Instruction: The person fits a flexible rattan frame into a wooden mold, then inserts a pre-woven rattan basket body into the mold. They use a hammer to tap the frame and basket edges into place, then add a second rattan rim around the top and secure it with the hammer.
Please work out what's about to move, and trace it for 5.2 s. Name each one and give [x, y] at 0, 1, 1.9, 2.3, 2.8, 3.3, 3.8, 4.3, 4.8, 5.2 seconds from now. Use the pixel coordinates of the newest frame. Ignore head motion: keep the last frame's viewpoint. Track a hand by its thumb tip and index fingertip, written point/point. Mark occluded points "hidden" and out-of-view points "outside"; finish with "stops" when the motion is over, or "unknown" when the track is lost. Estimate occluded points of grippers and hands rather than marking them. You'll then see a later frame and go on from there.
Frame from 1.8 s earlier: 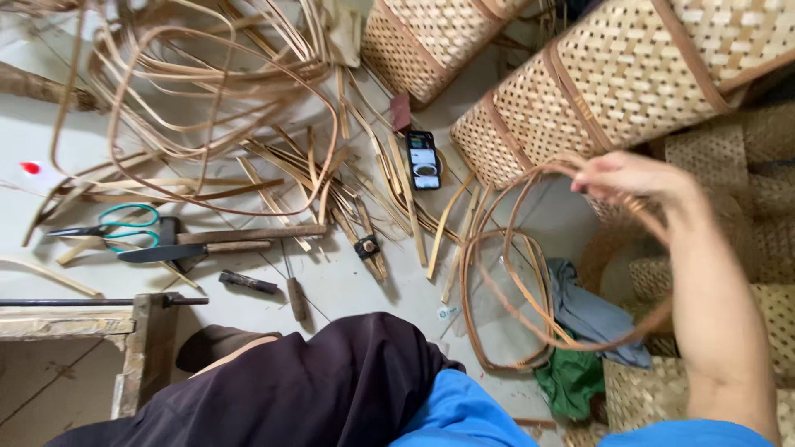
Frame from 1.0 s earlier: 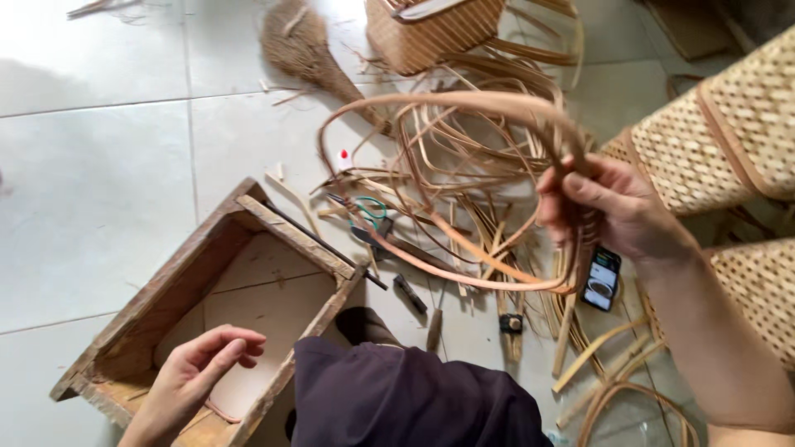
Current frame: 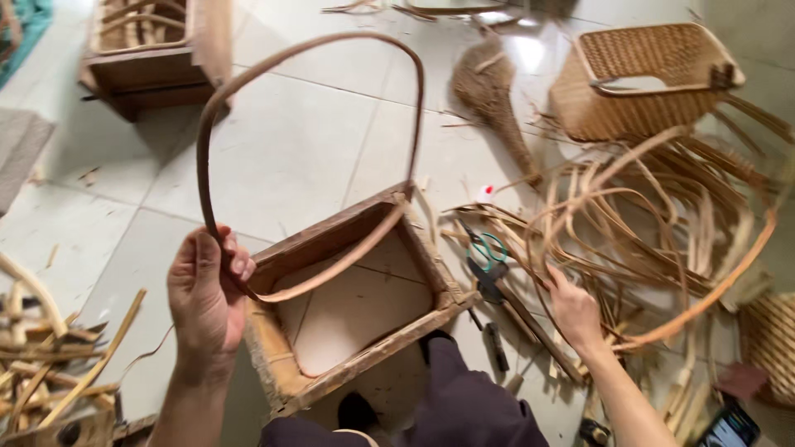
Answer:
rattan hoop frame: [311, 164] [353, 251] [344, 265] [340, 270] [342, 279] [344, 280] [345, 281] [343, 280] [342, 281] [351, 288]
rattan hoop frame: [652, 242] [592, 259] stops
left hand: [206, 241]/[227, 234] [268, 353]/[262, 332] [323, 400]/[306, 374] [321, 404]/[304, 382] [319, 406]/[304, 381] [322, 401]/[307, 377] [325, 398]/[308, 378] [327, 399]/[309, 379] [330, 401]/[309, 382] [260, 297]/[235, 299]
right hand: [547, 283]/[550, 263] [377, 338]/[370, 332] [368, 345]/[360, 339] [419, 278]/[424, 240] [448, 290]/[441, 259] [457, 312]/[443, 297] [456, 303]/[464, 303] [452, 311]/[449, 301] [335, 209]/[320, 200] [349, 225]/[329, 223]

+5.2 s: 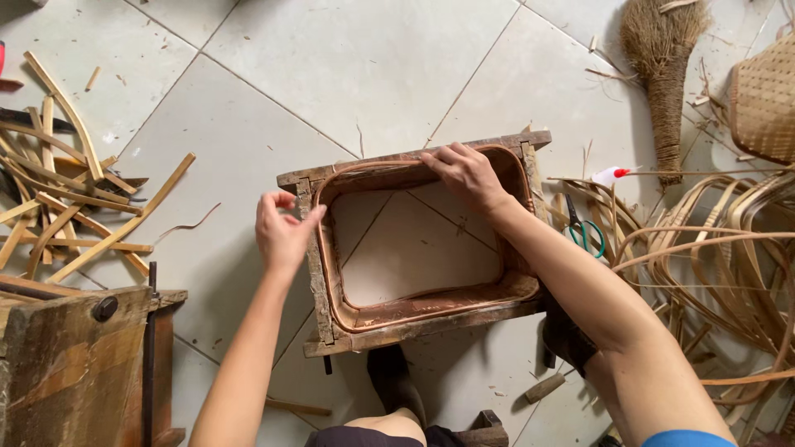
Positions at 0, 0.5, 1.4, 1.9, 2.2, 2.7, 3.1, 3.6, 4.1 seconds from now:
left hand: [324, 214]/[296, 206] [327, 200]/[295, 197] [432, 166]/[431, 148] [359, 351]/[353, 319] [358, 342]/[356, 315] [362, 348]/[359, 314] [332, 214]/[316, 198] [319, 200]/[315, 189] [318, 199]/[315, 190]
right hand: [445, 164]/[423, 155] [446, 188]/[428, 178] [525, 175]/[517, 135] [522, 171]/[516, 134] [567, 203]/[550, 163] [548, 303]/[528, 279] [452, 217]/[440, 203] [407, 182]/[401, 175] [405, 182]/[419, 153]

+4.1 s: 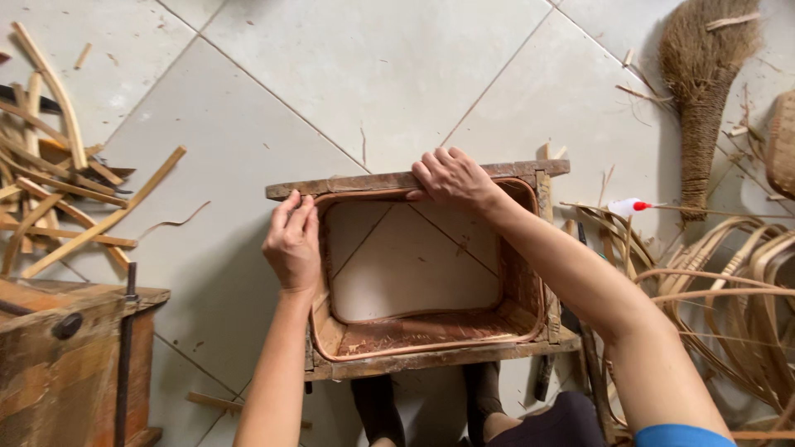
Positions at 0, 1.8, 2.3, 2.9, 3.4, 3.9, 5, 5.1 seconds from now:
woven rattan basket body: hidden outside outside hidden [436, 259] [421, 244] [409, 199] [350, 239]
left hand: [311, 209]/[307, 199] outside unknown

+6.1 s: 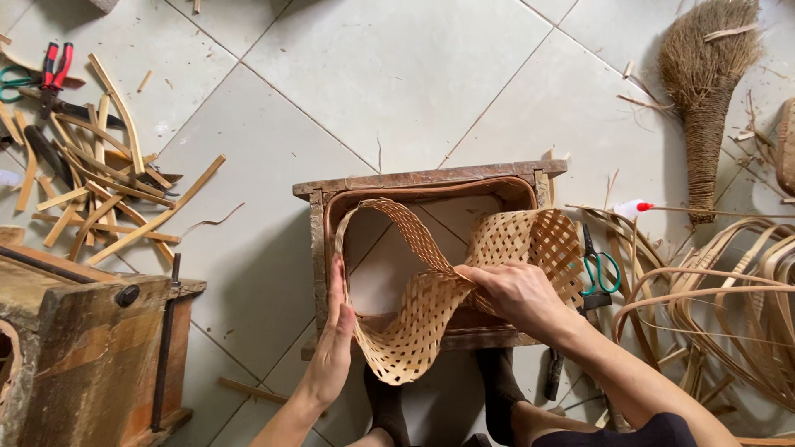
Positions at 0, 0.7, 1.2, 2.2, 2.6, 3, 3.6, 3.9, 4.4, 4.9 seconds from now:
woven rattan basket body: [453, 279] [435, 266] [439, 264] [424, 264] [421, 274] [433, 266] [432, 270] [428, 270] [424, 275] [435, 268]
left hand: [342, 306]/[332, 257] [365, 263]/[336, 246] [407, 261]/[411, 244] [416, 263]/[419, 256] [449, 298]/[442, 274] [361, 220]/[344, 177] [338, 216]/[331, 182] [411, 255]/[408, 227] [467, 367]/[464, 324] [472, 367]/[461, 306]
right hand: [478, 285]/[460, 263] [429, 261]/[430, 263] [434, 260]/[432, 257] [520, 273]/[515, 243] [517, 274]/[523, 244] [469, 244]/[471, 209] [428, 213]/[420, 206] [512, 206]/[514, 153] [536, 199]/[512, 159] [461, 260]/[456, 252]

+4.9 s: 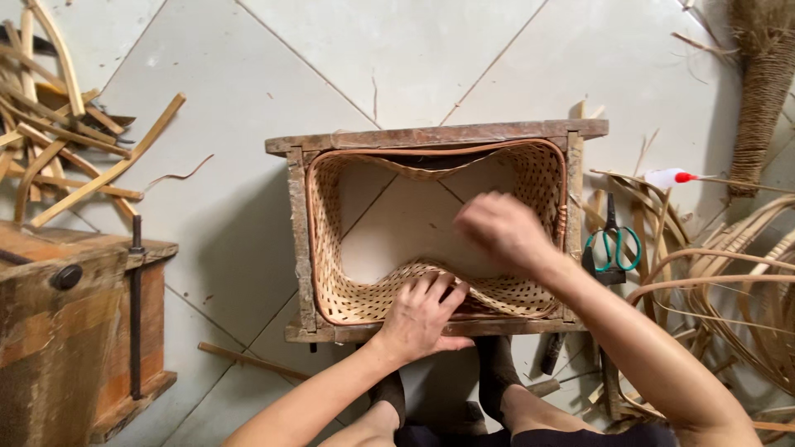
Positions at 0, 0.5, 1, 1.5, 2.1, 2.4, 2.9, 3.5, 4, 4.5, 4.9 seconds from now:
woven rattan basket body: [435, 236] [428, 239] [408, 243] [417, 241] [419, 240] [419, 242] [420, 243] [419, 245] [417, 245] [425, 244] [422, 241]
wooden-handled knife: hidden hidden [608, 349] [590, 311] [593, 412] [578, 410] [609, 406] [618, 403] [654, 398] [652, 404] [597, 354]
left hand: [470, 343]/[462, 280] [464, 346]/[467, 296] [472, 333]/[467, 321] [468, 315]/[459, 309] [474, 312]/[467, 307] [476, 316]/[470, 310] [476, 318]/[471, 311] [471, 322]/[468, 315] [469, 325]/[468, 317] [456, 302]/[461, 286] [447, 344]/[460, 284]
right hand: [465, 228]/[460, 218] [449, 276]/[432, 257] [612, 297]/[616, 284] [560, 276]/[587, 261] [569, 318]/[576, 305] [553, 323]/[565, 313] [556, 310]/[556, 306] [564, 321]/[557, 322] [528, 346]/[526, 308] [579, 341]/[591, 308] [586, 294]/[591, 279]

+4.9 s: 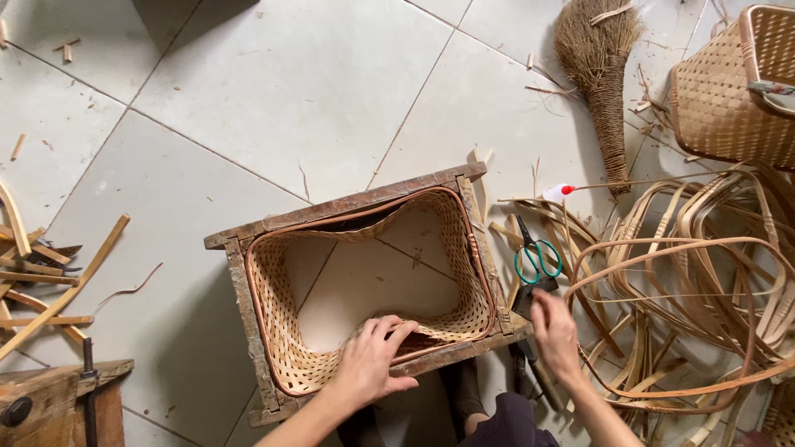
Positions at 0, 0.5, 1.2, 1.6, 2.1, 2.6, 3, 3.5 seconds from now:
left hand: [414, 385]/[411, 323] [416, 370]/[408, 322] [418, 380]/[412, 323] [418, 390]/[408, 338] [403, 313]/[382, 288] [269, 259]/[252, 222] [263, 256]/[252, 223] [416, 399]/[406, 332]
right hand: [529, 304]/[531, 290] [449, 192]/[426, 158] [386, 333]/[370, 324] [385, 339]/[372, 345] [394, 301]/[389, 297] [373, 238]/[368, 225] [368, 234]/[368, 234] [466, 206]/[440, 165]

